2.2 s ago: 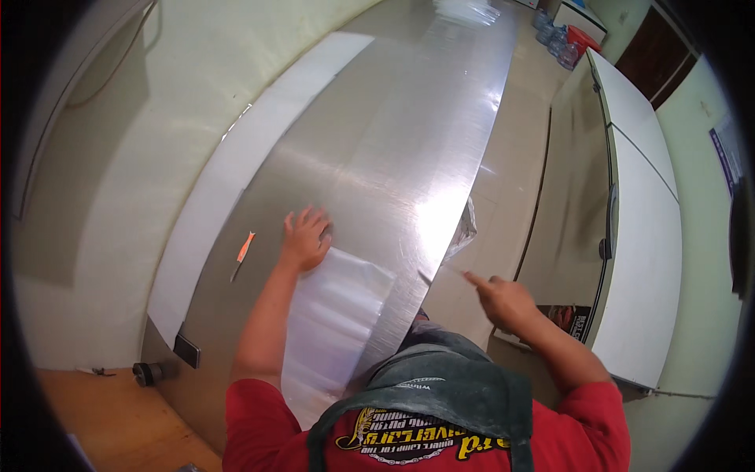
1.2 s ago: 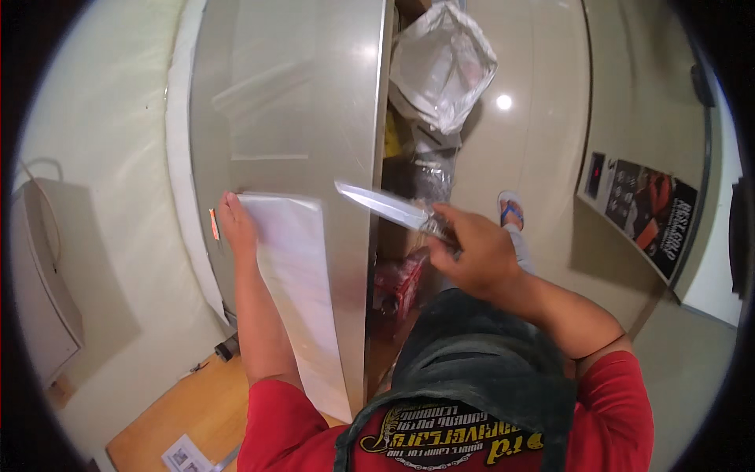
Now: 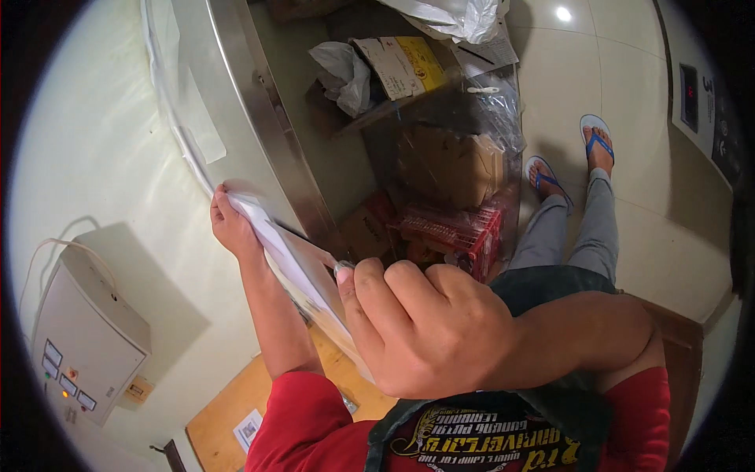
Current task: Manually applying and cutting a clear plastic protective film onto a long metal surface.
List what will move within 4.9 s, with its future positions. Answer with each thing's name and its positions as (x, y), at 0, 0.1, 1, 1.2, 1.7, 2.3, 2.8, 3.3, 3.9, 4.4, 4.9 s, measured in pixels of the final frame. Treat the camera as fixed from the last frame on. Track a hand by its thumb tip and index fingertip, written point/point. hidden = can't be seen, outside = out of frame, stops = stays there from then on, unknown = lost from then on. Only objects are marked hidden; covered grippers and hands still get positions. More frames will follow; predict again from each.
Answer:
steel kitchen knife: (335, 265) (333, 265) (257, 239) (250, 237) (253, 228) (253, 206) (252, 197) (248, 193) (242, 193) (238, 191) (232, 195)
folded clear plastic film: (301, 271) (299, 272) (293, 290) (309, 284) (321, 272) hidden hidden hidden hidden (342, 272) hidden
left hand: (219, 193)/(227, 187) (219, 193)/(228, 187) (269, 194)/(241, 199) (280, 189)/(243, 195) (277, 187)/(241, 191) unknown
right hand: (376, 295)/(380, 283) (373, 294)/(377, 281) (327, 235)/(297, 221) (316, 233)/(289, 222) (307, 213)/(285, 211) (303, 188)/(277, 191) (299, 178)/(269, 180) (292, 173)/(266, 176) (280, 169)/(254, 172) (272, 167)/(252, 170) (264, 172)/(245, 174)

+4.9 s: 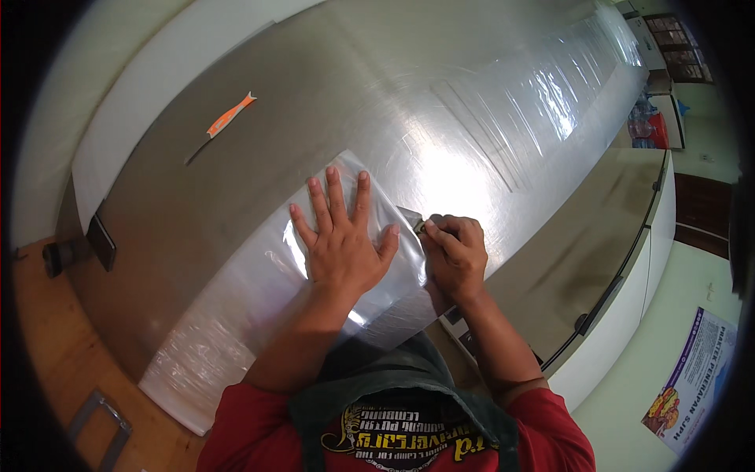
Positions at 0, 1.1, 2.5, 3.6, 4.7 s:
steel kitchen knife: (416, 222) (407, 206) (443, 124) (450, 143) (450, 143)
folded clear plastic film: hidden (266, 294) (270, 295) (240, 348) (236, 379)
right hand: (430, 239)/(433, 230) (418, 222)/(421, 210) (451, 136)/(456, 125) (383, 243)/(367, 211) (198, 412)/(225, 401)

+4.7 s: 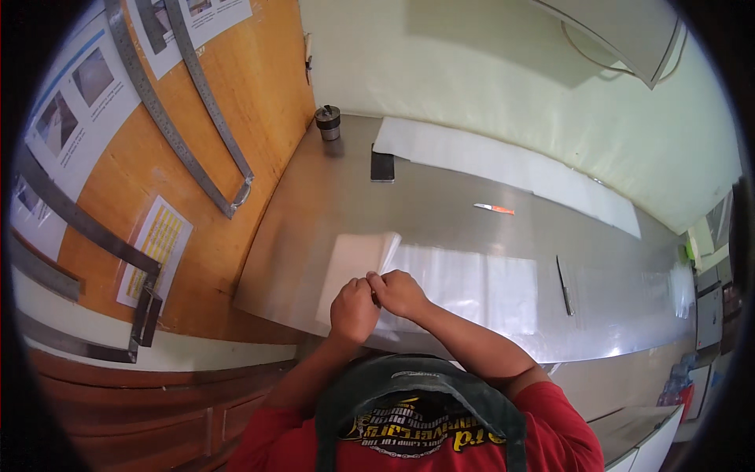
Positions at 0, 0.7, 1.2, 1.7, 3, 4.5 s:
steel kitchen knife: (564, 289) (564, 289) (564, 289) (564, 289) (564, 289) (526, 366)
folded clear plastic film: (442, 283) (423, 309) (308, 156) (508, 192) (488, 309) (477, 303)
left hand: (375, 295)/(368, 291) (355, 296)/(340, 285) (368, 244)/(350, 237) (268, 241)/(266, 239) (526, 270)/(529, 263) (542, 275)/(541, 263)
right hand: (372, 276)/(379, 297) (351, 258)/(358, 259) unknown

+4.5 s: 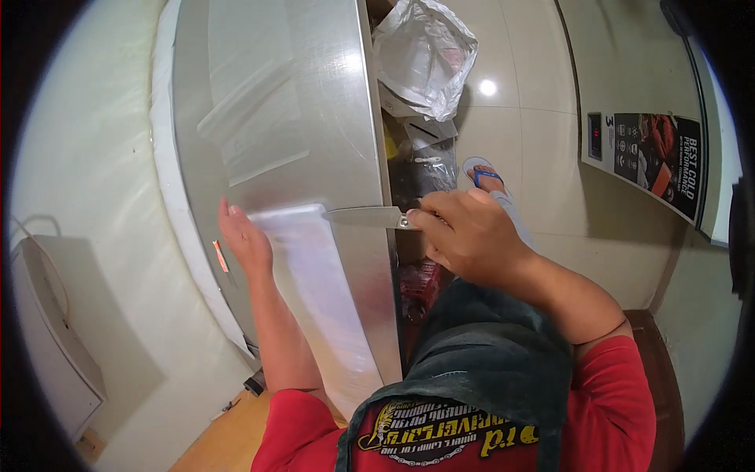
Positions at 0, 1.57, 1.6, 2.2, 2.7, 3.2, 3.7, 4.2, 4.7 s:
steel kitchen knife: (389, 218) (333, 202) (331, 204) (325, 190) (310, 193) (309, 189) (294, 198) (292, 192) (283, 197)
folded clear plastic film: (321, 301) (279, 299) (280, 298) (283, 301) (285, 303) (287, 304) (289, 304) hidden hidden
left hand: (241, 207)/(235, 197) (277, 211)/(247, 214) (277, 211)/(247, 213) unknown
right hand: (436, 239)/(419, 218) (379, 194)/(356, 193) (374, 196)/(353, 196) (363, 182)/(349, 182) (350, 184)/(329, 186) (343, 174)/(326, 176) (328, 182)/(309, 185) (323, 177)/(302, 179) (313, 184)/(296, 186)

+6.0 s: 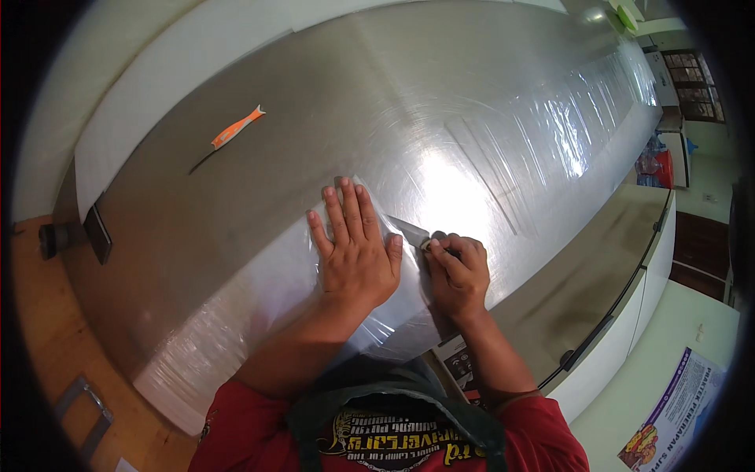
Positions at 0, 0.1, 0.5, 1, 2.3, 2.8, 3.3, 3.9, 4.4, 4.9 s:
steel kitchen knife: (419, 237) (407, 230) (402, 225) (411, 223) (449, 182) stops
folded clear plastic film: hidden hidden hidden hidden (250, 330) (243, 351) (237, 342) (232, 350) (234, 351) (241, 350)
right hand: (431, 252)/(433, 244) (421, 247)/(423, 239) (416, 244)/(418, 234) (422, 238)/(424, 229) (392, 271)/(392, 247) (400, 243)/(408, 223) (405, 218)/(425, 186) (406, 227)/(420, 202) (408, 232)/(417, 217) (395, 244)/(411, 220)

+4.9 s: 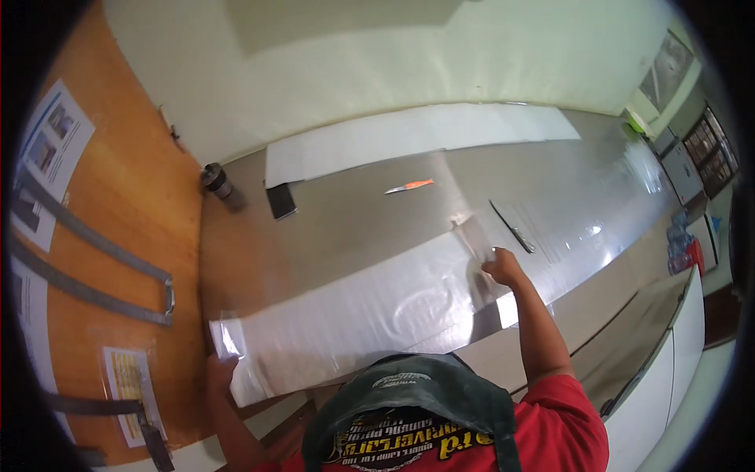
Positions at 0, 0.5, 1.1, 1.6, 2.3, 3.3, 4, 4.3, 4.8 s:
folded clear plastic film: (366, 316) (383, 305) (423, 240) (365, 258) (341, 317) (345, 306) (346, 307) (352, 306) (438, 236)
left hand: (235, 359)/(232, 356) (209, 344)/(200, 337) (167, 219)/(159, 209) (111, 255)/(112, 243) (171, 342)/(172, 335) (187, 353)/(184, 342) (187, 350)/(184, 342) (184, 352)/(182, 343) (175, 298)/(166, 289)
right hand: (484, 265)/(492, 257) (486, 268)/(491, 265) (513, 229)/(512, 230) (471, 238)/(469, 238) (448, 265)/(451, 255) (448, 260)/(450, 250) (435, 262)/(442, 250) (436, 255)/(440, 251) (516, 198)/(514, 198)

